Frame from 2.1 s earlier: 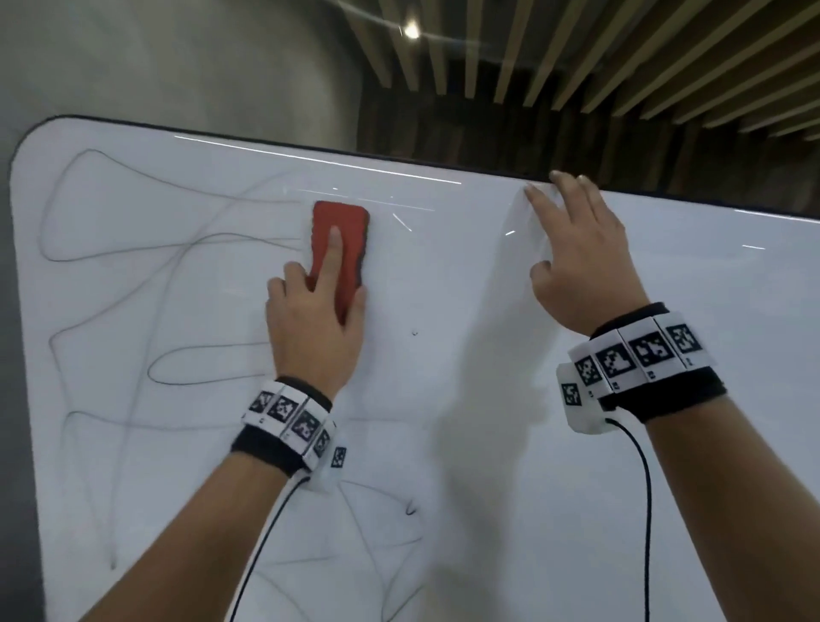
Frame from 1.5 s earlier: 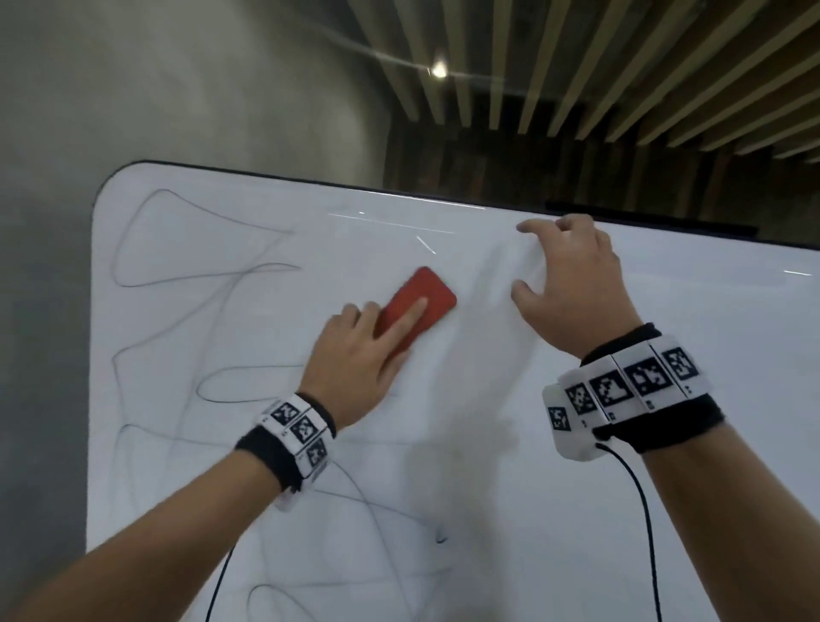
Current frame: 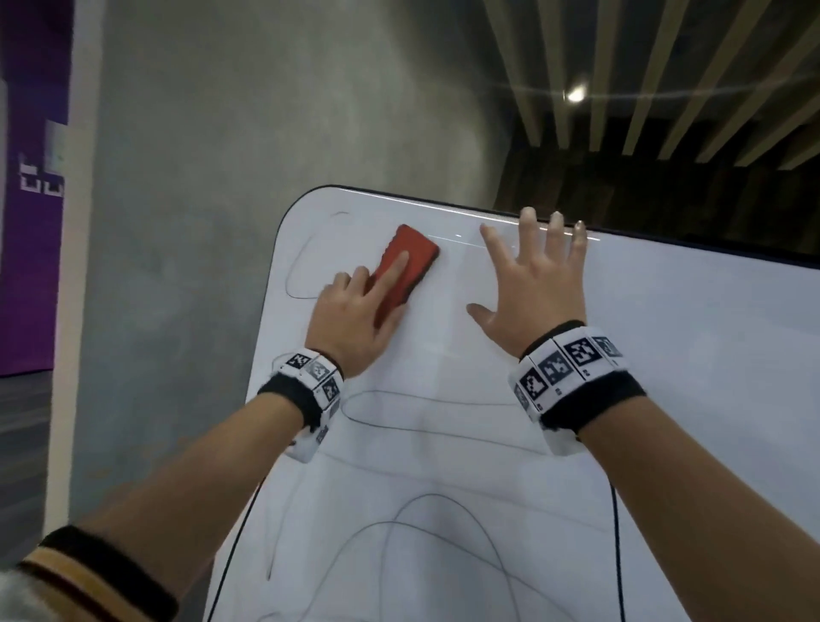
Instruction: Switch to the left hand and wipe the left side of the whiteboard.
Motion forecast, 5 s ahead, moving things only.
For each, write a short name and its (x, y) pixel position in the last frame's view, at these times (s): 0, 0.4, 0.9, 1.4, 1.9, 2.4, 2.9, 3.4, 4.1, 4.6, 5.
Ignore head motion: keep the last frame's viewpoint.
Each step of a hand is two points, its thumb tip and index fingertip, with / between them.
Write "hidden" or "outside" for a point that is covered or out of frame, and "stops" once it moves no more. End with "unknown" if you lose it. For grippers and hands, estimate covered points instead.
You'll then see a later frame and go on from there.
red board eraser: (402, 268) (372, 262) (345, 320) (410, 329) (377, 381) (325, 390) (365, 396) (411, 422) (496, 440) (588, 519) (525, 463)
left hand: (395, 299)/(386, 249) (377, 287)/(358, 240) (352, 344)/(332, 299) (405, 361)/(392, 312) (378, 407)/(365, 358) (339, 411)/(308, 373) (376, 419)/(349, 371) (429, 452)/(399, 399) (505, 471)/(483, 412) (586, 552)/(577, 481) (549, 496)/(512, 435)
right hand: (471, 303)/(492, 226) (465, 302)/(492, 229) (464, 302)/(493, 231) (469, 300)/(494, 231) (476, 301)/(494, 234) (478, 300)/(496, 236) (479, 301)/(496, 232) (583, 374)/(606, 297) (645, 414)/(685, 343) (683, 445)/(696, 371) (753, 458)/(719, 391)

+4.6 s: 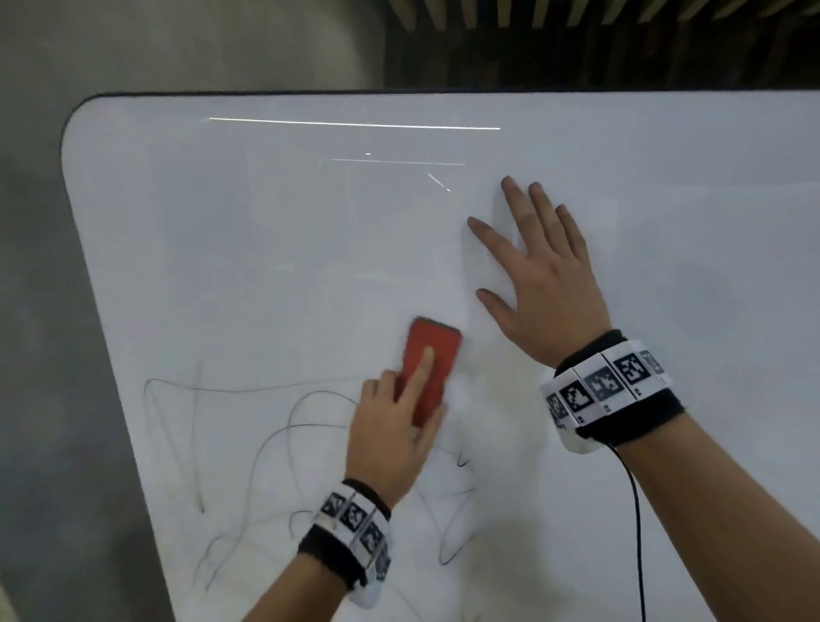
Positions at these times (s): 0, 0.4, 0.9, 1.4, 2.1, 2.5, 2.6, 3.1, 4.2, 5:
red board eraser: (428, 368) (370, 339) (303, 376) (279, 405) (293, 391) (231, 385) (180, 384) (153, 401) (182, 497) (296, 447)
left hand: (432, 395)/(412, 340) (396, 361)/(354, 318) (334, 391)/(285, 366) (310, 419)/(258, 399) (307, 417)/(278, 376) (251, 405)/(212, 372) (210, 396)/(164, 375) (184, 411)/(139, 395) (194, 489)/(158, 501) (319, 463)/(274, 436)
right hand: (487, 285)/(484, 217) (536, 280)/(502, 230) (522, 294)/(505, 237) (493, 308)/(502, 248) (385, 376)/(360, 325) (316, 361)/(303, 304) (304, 367)/(290, 311) (303, 364)/(291, 310) (301, 371)/(287, 314) (383, 416)/(358, 374)

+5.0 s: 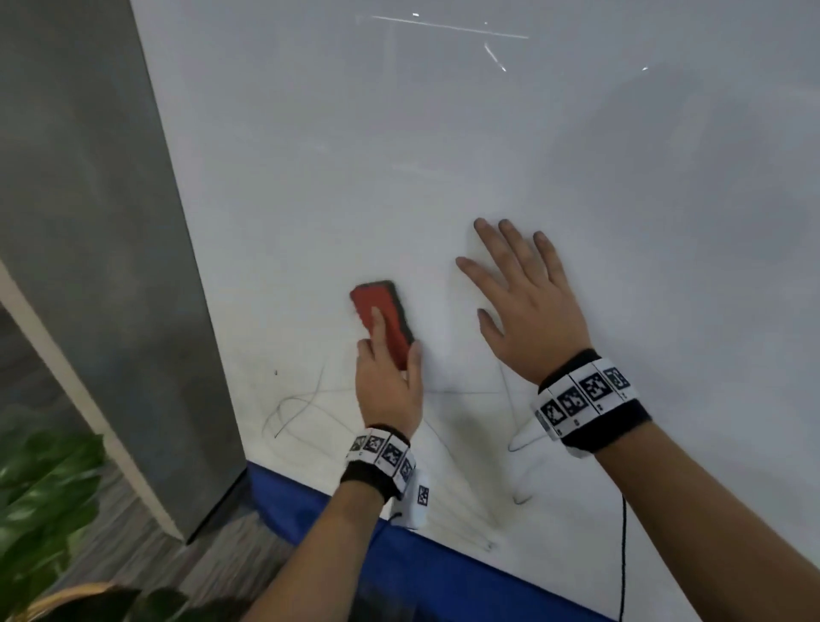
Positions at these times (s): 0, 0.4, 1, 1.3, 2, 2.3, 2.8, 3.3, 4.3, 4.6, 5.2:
red board eraser: (384, 324) (346, 339) (272, 332) (270, 359) (442, 367) (489, 372) (570, 394) (559, 437) (527, 440) (534, 489) (529, 509)
left hand: (407, 343)/(363, 311) (370, 348)/(324, 332) (285, 335)/(248, 337) (280, 353)/(249, 364) (469, 374)/(419, 357) (513, 386)/(465, 363) (582, 420)/(552, 379) (589, 451)/(538, 422) (555, 452)/(511, 426) (560, 501)/(510, 485) (555, 524)/(508, 508)
right hand: (490, 303)/(470, 254) (499, 310)/(479, 259) (476, 315)/(461, 270) (484, 317)/(466, 272) (640, 362)/(657, 302) (688, 385)/(702, 329) (694, 394)/(706, 338) (687, 396)/(699, 346) (682, 411)/(685, 367) (680, 413)/(681, 372) (647, 448)/(613, 417)

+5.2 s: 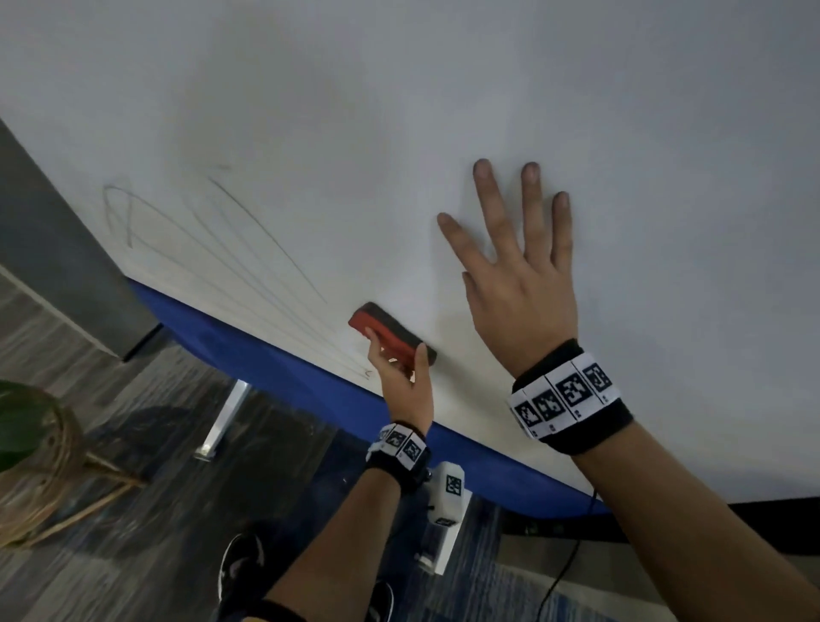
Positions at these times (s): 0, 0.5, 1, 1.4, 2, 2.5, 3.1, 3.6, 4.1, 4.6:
red board eraser: (392, 336) (374, 381) (350, 370) (335, 364) (326, 361) (231, 172) (179, 188) (241, 242) (281, 321) (264, 325)
left hand: (416, 352)/(369, 334) (386, 371)/(349, 386) (365, 369)/(333, 373) (350, 360)/(316, 361) (339, 355)/(306, 353) (271, 195)/(204, 164) (212, 191)/(153, 176) (268, 251)/(219, 237) (293, 319)/(268, 326) (271, 317)/(253, 326)
right hand: (503, 257)/(454, 203) (483, 261)/(457, 215) (471, 264)/(449, 217) (466, 268)/(444, 224) (450, 301)/(422, 252) (377, 225)/(344, 189) (290, 143)/(252, 104) (306, 167)/(260, 127) (323, 228)/(286, 198) (341, 252)/(292, 212)

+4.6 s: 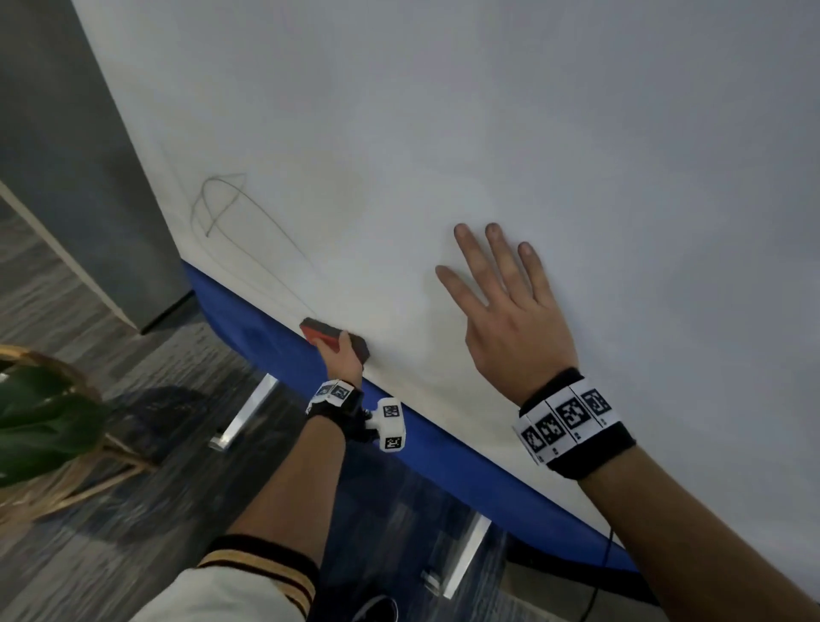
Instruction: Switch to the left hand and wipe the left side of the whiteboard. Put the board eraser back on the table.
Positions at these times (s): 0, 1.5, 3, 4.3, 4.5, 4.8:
red board eraser: (334, 340) (231, 211) (200, 222) (441, 418) (505, 457) (615, 467)
left hand: (346, 333)/(320, 337) (245, 203)/(215, 210) (214, 221)/(184, 225) (437, 398)/(451, 410) (512, 443)/(523, 459) (637, 508)/(598, 450)
right hand: (491, 308)/(450, 258) (353, 190)/(307, 137) (329, 174)/(297, 146) (607, 434)/(569, 382) (659, 475)/(624, 425) (742, 532)/(732, 486)

